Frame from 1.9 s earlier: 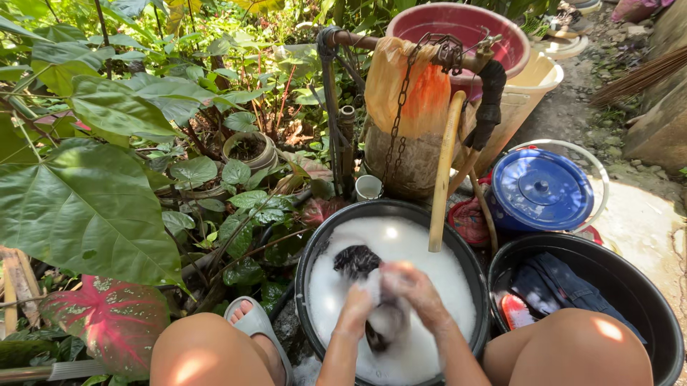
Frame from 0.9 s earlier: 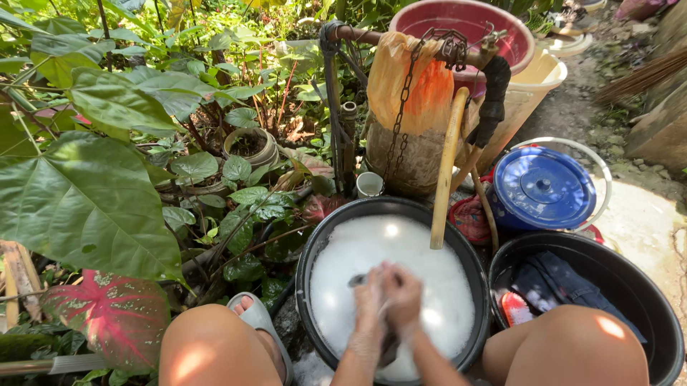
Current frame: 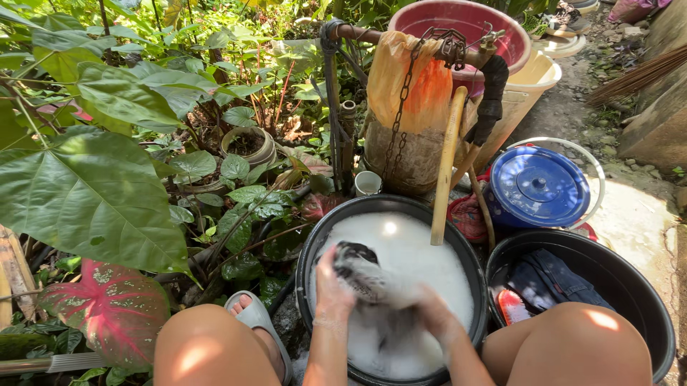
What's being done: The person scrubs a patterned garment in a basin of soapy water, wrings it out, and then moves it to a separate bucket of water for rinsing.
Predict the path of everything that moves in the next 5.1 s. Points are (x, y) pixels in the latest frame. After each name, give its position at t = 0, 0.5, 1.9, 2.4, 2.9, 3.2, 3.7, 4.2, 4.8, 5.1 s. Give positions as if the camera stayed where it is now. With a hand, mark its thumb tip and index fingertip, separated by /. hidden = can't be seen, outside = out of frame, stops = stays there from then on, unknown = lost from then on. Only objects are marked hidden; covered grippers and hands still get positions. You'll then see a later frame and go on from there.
dark patterned garment: (374, 284) (374, 290) (387, 305) (382, 313) (389, 296) (400, 291) (381, 308) (365, 272) (379, 308) (370, 289)
left hand: (342, 251)/(352, 251) (377, 274)/(384, 278) (389, 281)/(394, 286) (344, 271)/(346, 275) (380, 278)/(386, 279) (391, 279)/(395, 287) (372, 272)/(374, 284) (346, 219)/(355, 226) (374, 255)/(386, 270) (333, 237)/(351, 243)
right hand: (395, 307)/(382, 299) (380, 281)/(379, 283) (400, 282)/(402, 289) (388, 299)/(382, 300) (387, 275)/(385, 284) (397, 269)/(398, 281) (385, 274)/(383, 282) (402, 267)/(389, 253) (388, 267)/(388, 269) (406, 255)/(398, 249)

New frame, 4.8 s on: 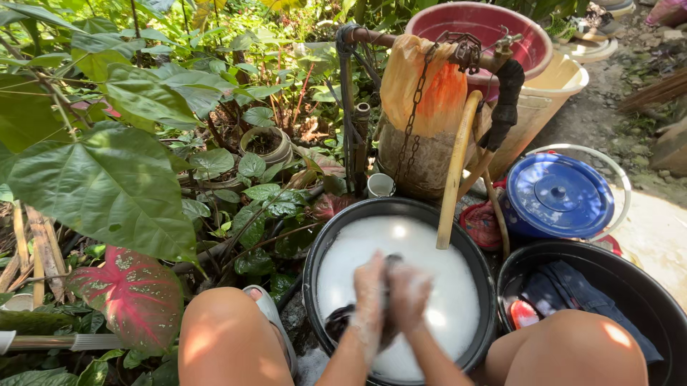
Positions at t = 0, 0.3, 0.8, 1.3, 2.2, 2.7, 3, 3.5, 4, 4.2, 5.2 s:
dark patterned garment: (384, 306) (376, 287) (362, 275) (383, 274) (382, 255) (367, 286) (380, 297) (386, 306) (371, 306) (388, 299) (369, 308)
left hand: (382, 253)/(392, 268) (340, 233)/(358, 240) (374, 281)/(374, 287) (341, 238)/(359, 243) (347, 225)/(369, 225) (385, 277)/(383, 284) (372, 262)/(378, 272) (368, 319)/(363, 319) (360, 277)/(379, 280) (398, 283)/(405, 288) (369, 285)/(384, 281)
right hand: (395, 265)/(394, 268) (414, 254)/(405, 248) (400, 278)/(391, 271) (408, 265)/(388, 254) (383, 301)/(380, 278) (382, 270)/(383, 271) (392, 280)/(396, 282) (377, 353)/(373, 338) (374, 304)/(369, 300) (406, 279)/(404, 289) (371, 293)/(374, 283)

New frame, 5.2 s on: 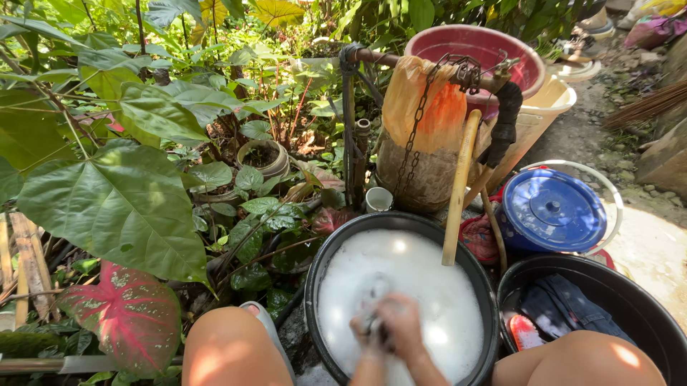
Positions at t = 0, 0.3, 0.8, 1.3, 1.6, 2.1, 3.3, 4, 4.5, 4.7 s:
dark patterned garment: (376, 324) (391, 312) (415, 319) (376, 306) (380, 313) (378, 306) (383, 286) (371, 288) (401, 294) (371, 308)
left hand: (374, 300)/(389, 296) (391, 289)/(400, 303) (419, 263)/(423, 279) (378, 285)/(395, 291) (386, 279)/(401, 291) (377, 296)/(373, 300) (377, 285)/(395, 290) (380, 303)/(376, 301) (364, 253)/(378, 259) (385, 293)/(399, 291)
right hand: (379, 309)/(381, 298) (407, 294)/(404, 295) (425, 290)/(401, 272) (383, 297)/(385, 284) (408, 281)/(405, 281) (446, 303)/(436, 301) (399, 284)/(396, 294) (401, 305)/(391, 305) (419, 309)/(405, 293) (388, 304)/(393, 292)

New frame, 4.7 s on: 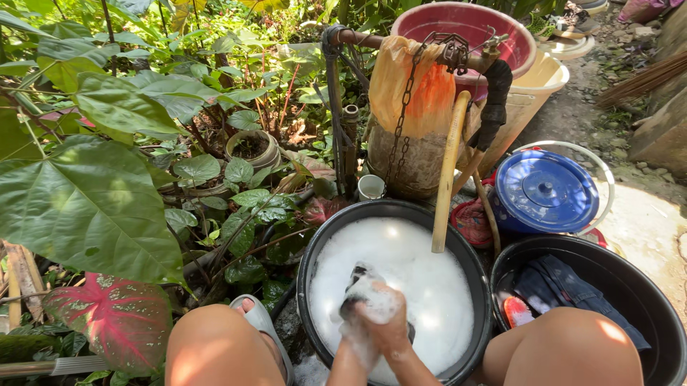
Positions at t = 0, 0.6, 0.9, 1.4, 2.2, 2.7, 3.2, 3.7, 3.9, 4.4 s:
dark patterned garment: (362, 298) (401, 302) (382, 291) (373, 295) (388, 314) (379, 303) (378, 300) (383, 298) (379, 300) (398, 284)
left hand: (374, 283)/(388, 280) (379, 261)/(386, 271) (330, 253)/(339, 254) (377, 276)/(386, 278) (366, 292)/(368, 293) (392, 286)/(403, 290) (352, 259)/(362, 266) (378, 281)/(390, 288) (374, 276)/(385, 287) (412, 235)/(412, 243)
right hand: (378, 294)/(384, 281) (404, 272)/(406, 260) (402, 281)/(388, 273) (392, 272)/(389, 281) (372, 332)/(372, 335) (382, 285)/(379, 284) (384, 293)/(379, 291) (386, 275)/(386, 277) (395, 280)/(390, 280) (394, 275)/(391, 258)

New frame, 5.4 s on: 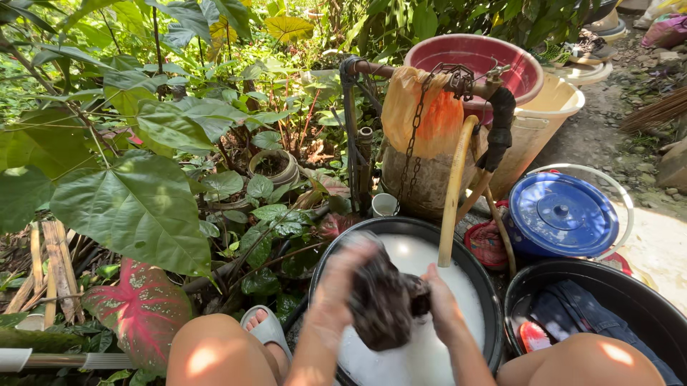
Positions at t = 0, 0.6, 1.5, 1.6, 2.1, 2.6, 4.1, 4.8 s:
dark patterned garment: (383, 298) (386, 285) (386, 287) (377, 285) (379, 292) (396, 286) (396, 302) (403, 298)
left hand: (366, 248)/(381, 256) (358, 251)/(368, 258) (356, 263)/(362, 266) (358, 278)/(357, 282) (367, 282)/(369, 288) (392, 252)/(398, 243) (367, 246)/(379, 254) (377, 257)/(394, 264)
right hand: (431, 267)/(416, 275) (408, 303)/(405, 298) (449, 298)/(440, 293) (450, 307)/(441, 305) (433, 304)/(427, 306) (399, 317)/(397, 297) (432, 290)/(414, 273) (416, 263)/(415, 260)

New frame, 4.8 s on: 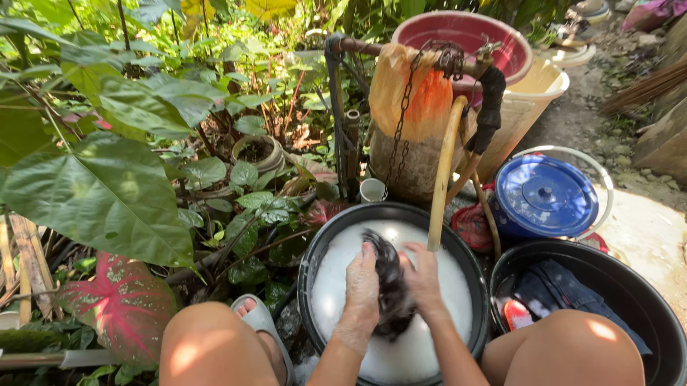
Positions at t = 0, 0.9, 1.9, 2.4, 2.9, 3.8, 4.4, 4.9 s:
dark patterned garment: (391, 287) (377, 294) (391, 295) (384, 295) (380, 301) (368, 298) (364, 293) (371, 308)
left hand: (365, 247)/(382, 253) (375, 267)/(386, 287) (384, 276)/(397, 287) (328, 251)/(346, 249) (381, 277)/(386, 288) (371, 272)/(383, 275) (334, 248)/(344, 252) (376, 281)/(380, 284)
right hand: (404, 252)/(403, 248) (388, 276)/(387, 295) (398, 271)/(399, 285) (403, 287)/(392, 288) (396, 284)/(400, 278) (365, 277)/(361, 261) (439, 269)/(422, 269) (377, 298)/(368, 265)

